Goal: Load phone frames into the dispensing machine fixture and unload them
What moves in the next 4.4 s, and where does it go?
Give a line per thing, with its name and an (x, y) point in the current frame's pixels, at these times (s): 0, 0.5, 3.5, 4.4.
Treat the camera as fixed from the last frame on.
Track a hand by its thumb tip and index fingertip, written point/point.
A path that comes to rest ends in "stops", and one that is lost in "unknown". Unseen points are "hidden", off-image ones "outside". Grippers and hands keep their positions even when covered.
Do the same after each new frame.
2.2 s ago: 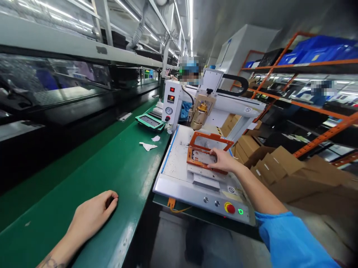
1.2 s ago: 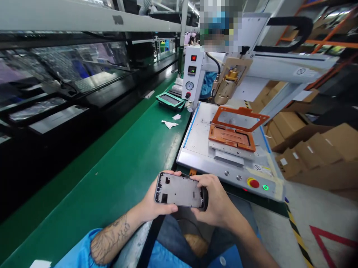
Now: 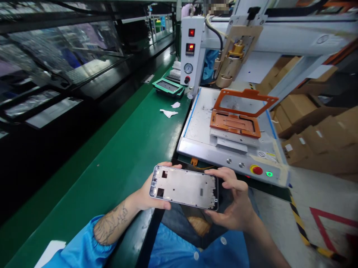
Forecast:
silver phone frame: (184, 188) (184, 189) (100, 122) (100, 122)
silver phone frame: hidden hidden (228, 142) (234, 120)
left hand: (168, 210)/(170, 164) (172, 214)/(170, 164) (118, 179)/(110, 173) (140, 147)/(135, 142)
right hand: (207, 205)/(223, 187) (211, 201)/(224, 186) (240, 153)/(234, 135) (243, 128)/(238, 110)

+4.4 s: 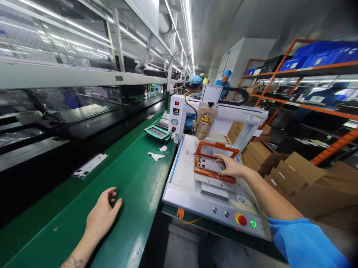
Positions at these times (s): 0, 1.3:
right hand: (220, 173)/(213, 157) (240, 204)/(237, 198)

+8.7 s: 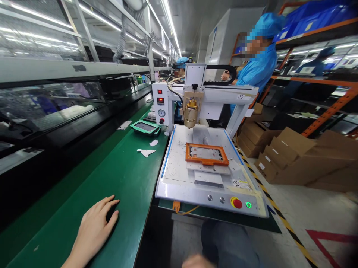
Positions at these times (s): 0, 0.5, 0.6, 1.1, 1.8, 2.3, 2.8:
silver phone frame: (206, 153) (206, 153) (206, 153) (205, 153) (162, 241) (151, 246) (150, 250)
orange hinged fixture lid: (206, 153) (202, 148) (203, 142) (206, 140) stops
left hand: (116, 208)/(117, 201) (115, 207)/(119, 200) (115, 207)/(119, 201) (115, 207)/(120, 201) outside/(155, 220) outside/(140, 218) outside/(139, 220)
right hand: (187, 257)/(186, 260) (210, 151)/(215, 158) (213, 143)/(217, 149) (203, 159)/(208, 151) (161, 264)/(169, 242) outside/(191, 246) outside/(191, 250)

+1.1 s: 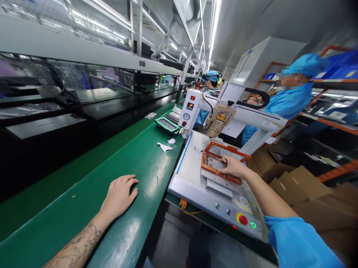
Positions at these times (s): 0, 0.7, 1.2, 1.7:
silver phone frame: (218, 165) (170, 229) (163, 229) (163, 232)
left hand: (135, 187)/(138, 183) (172, 261)/(172, 208) (155, 249)/(163, 201) (153, 256)/(162, 202)
right hand: (218, 170)/(225, 164) (171, 246)/(183, 230) (186, 258)/(205, 239) (186, 257)/(205, 241)

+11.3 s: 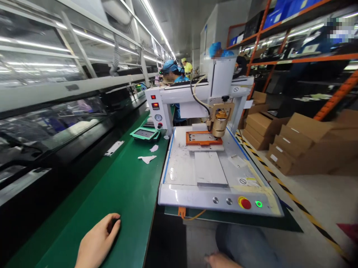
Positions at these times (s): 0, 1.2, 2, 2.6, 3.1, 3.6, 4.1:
silver phone frame: (203, 138) (203, 138) (203, 138) (203, 138) (203, 138) (203, 138) (203, 156)
orange hinged fixture lid: (204, 138) (204, 138) (204, 138) (204, 138) (204, 138) (204, 150) (206, 137)
right hand: outside outside/(202, 267) outside/(202, 267) outside/(202, 267) (207, 186)/(207, 184) (217, 149)/(223, 156) (206, 161)/(213, 150)

